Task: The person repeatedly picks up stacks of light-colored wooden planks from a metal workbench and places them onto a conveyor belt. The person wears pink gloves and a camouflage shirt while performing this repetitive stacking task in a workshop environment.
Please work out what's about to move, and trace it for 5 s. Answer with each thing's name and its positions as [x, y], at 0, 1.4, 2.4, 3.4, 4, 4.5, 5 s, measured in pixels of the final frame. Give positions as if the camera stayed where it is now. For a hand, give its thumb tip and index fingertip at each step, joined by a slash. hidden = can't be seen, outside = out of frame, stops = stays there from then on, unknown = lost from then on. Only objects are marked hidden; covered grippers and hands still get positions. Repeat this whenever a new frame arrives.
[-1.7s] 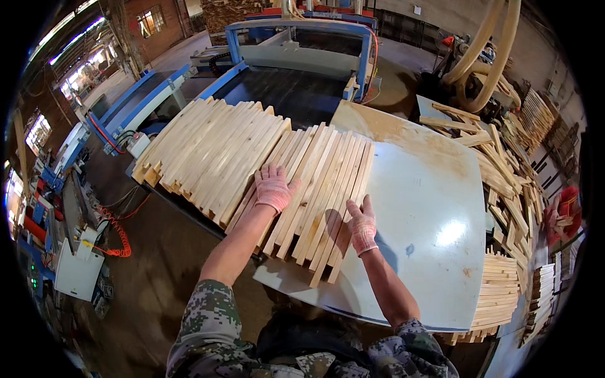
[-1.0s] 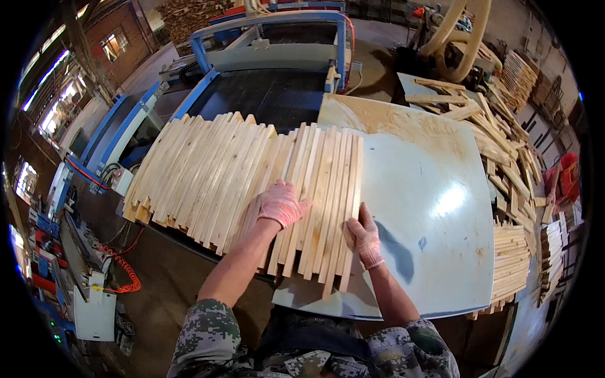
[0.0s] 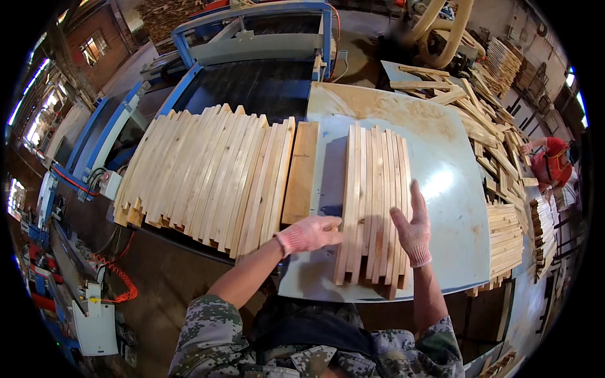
narrow bundle of pale wooden slats: [376, 203] [376, 203] [376, 203] [379, 209] [372, 208] [249, 194] [154, 168]
left hand: [339, 236]/[341, 226] [117, 181]/[104, 173] [301, 244]/[298, 216] [352, 241]/[339, 215] [358, 230]/[338, 205] [223, 209]/[214, 182] [149, 177]/[139, 167]
right hand: [391, 212]/[412, 182] [350, 212]/[365, 191] [411, 212]/[433, 206] [415, 208]/[410, 217] [403, 208]/[402, 218] [262, 202]/[274, 203] [156, 175]/[168, 177]

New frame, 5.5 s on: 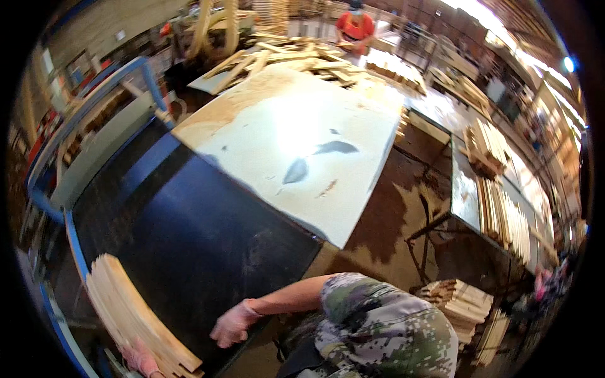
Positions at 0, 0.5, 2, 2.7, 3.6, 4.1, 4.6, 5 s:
small handful of wooden planks: hidden [500, 196] [511, 197] [511, 219] [465, 331] [446, 338] [464, 324] [464, 324]
left hand: [135, 345]/[123, 349] [343, 214]/[341, 208] [463, 209]/[460, 213] [475, 212]/[471, 214] [478, 207]/[469, 209] [482, 202]/[472, 204] [478, 205]/[471, 209] [476, 213]/[466, 211]
right hand: [225, 344]/[228, 338] [378, 250]/[374, 249] [489, 222]/[496, 219] [497, 220]/[499, 220] [449, 332]/[447, 349] [436, 337]/[429, 352] [456, 329]/[455, 340] [496, 269]/[497, 277]

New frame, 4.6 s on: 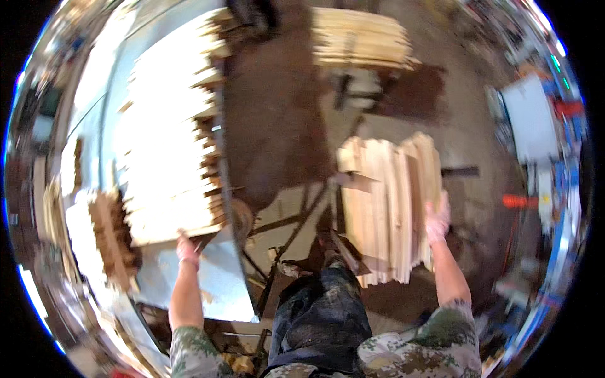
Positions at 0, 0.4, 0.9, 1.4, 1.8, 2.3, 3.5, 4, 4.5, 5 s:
wide bundle of pale wooden slats: [173, 189] [173, 189] [178, 189] [175, 215] [178, 222] [190, 229] outside outside outside outside
left hand: [178, 228]/[190, 228] [193, 222]/[197, 227] [202, 233]/[200, 236] [186, 270]/[193, 271] [175, 271]/[177, 273] [182, 273]/[193, 265] outside outside outside outside
right hand: [430, 202]/[445, 191] [308, 175]/[316, 147] [220, 97]/[234, 85] [236, 166]/[243, 165] [177, 155]/[181, 151] [212, 163]/[213, 167] outside outside outside outside

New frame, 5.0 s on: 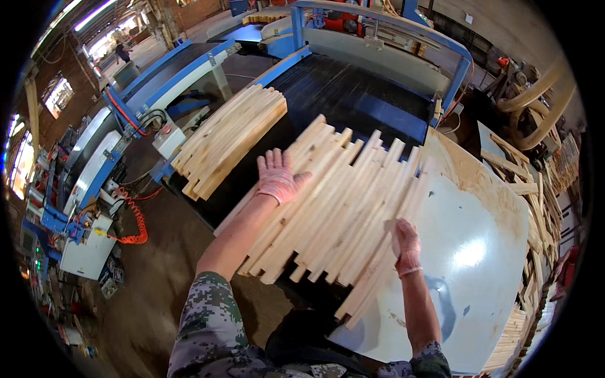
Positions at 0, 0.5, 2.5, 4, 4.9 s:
wide bundle of pale wooden slats: [331, 213] [307, 187] hidden hidden hidden
left hand: [309, 174]/[284, 150] [262, 148]/[243, 133] unknown
right hand: [403, 224]/[403, 220] [344, 199]/[351, 215] outside unknown

